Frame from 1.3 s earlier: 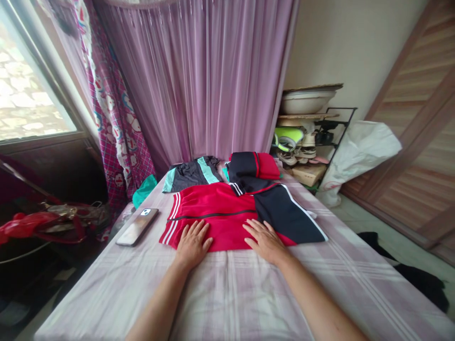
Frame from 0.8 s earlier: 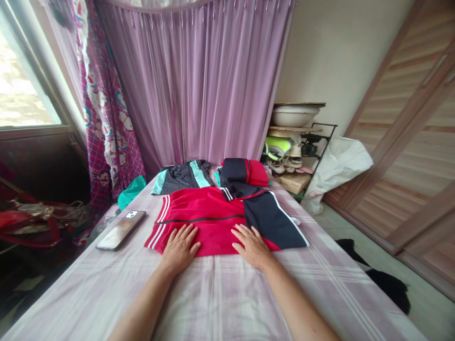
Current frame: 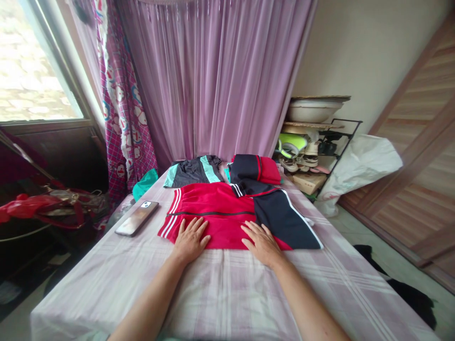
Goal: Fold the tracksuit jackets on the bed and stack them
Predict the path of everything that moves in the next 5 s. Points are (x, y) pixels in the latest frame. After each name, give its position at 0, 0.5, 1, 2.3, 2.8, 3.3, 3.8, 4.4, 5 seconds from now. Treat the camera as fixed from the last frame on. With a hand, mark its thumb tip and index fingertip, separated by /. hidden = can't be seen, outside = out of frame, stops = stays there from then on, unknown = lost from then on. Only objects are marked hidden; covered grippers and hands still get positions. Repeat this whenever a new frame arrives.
right hand: (245, 239)/(240, 227) (245, 239)/(240, 228) (246, 239)/(241, 226) (247, 236)/(245, 231) (249, 233)/(249, 228) (252, 231)/(252, 229) stops

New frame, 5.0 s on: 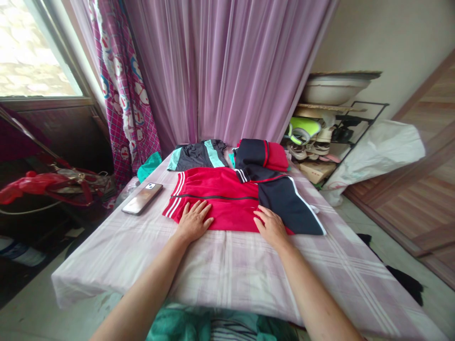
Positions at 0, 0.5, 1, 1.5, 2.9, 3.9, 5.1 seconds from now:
left hand: (212, 218)/(212, 206) (212, 216)/(213, 205) (209, 213)/(211, 207) (206, 201)/(202, 188) (199, 202)/(200, 200) (210, 209)/(208, 201) (211, 208)/(207, 199)
right hand: (256, 218)/(252, 213) (257, 206)/(253, 202) (248, 188)/(248, 186) (231, 186)/(227, 182) (237, 205)/(237, 194) (277, 203)/(276, 206) (258, 200)/(258, 191)

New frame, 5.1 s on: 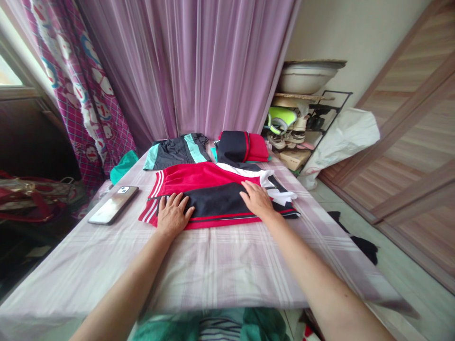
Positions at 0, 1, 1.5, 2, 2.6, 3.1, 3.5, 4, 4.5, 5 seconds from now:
right hand: (241, 192)/(240, 184) (258, 199)/(256, 192) (235, 211)/(230, 203) stops

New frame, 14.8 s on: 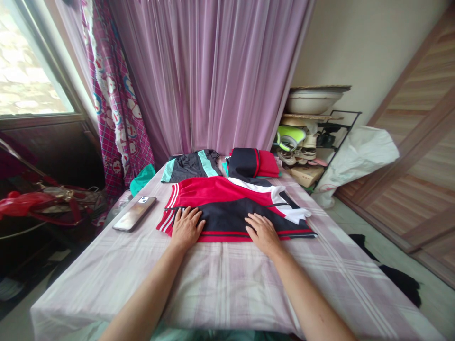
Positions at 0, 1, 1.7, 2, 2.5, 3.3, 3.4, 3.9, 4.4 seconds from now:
red and navy tracksuit jacket with white collar: (231, 208) (231, 208) (231, 208) (231, 208) (233, 210) (234, 211) (231, 212) (234, 217) (233, 212)
left hand: (204, 220)/(204, 213) (204, 220)/(204, 213) (204, 220)/(203, 213) (204, 220)/(203, 212) (205, 222)/(204, 216) (208, 205)/(205, 204) (210, 206)/(208, 201) (212, 212)/(211, 201) (212, 212)/(211, 203)
right hand: (249, 226)/(243, 219) (248, 227)/(243, 220) (257, 219)/(251, 214) (295, 211)/(305, 208) (299, 215)/(304, 214) (279, 190)/(278, 190) (269, 183)/(268, 185) (259, 174)/(259, 176) (262, 175)/(266, 171)

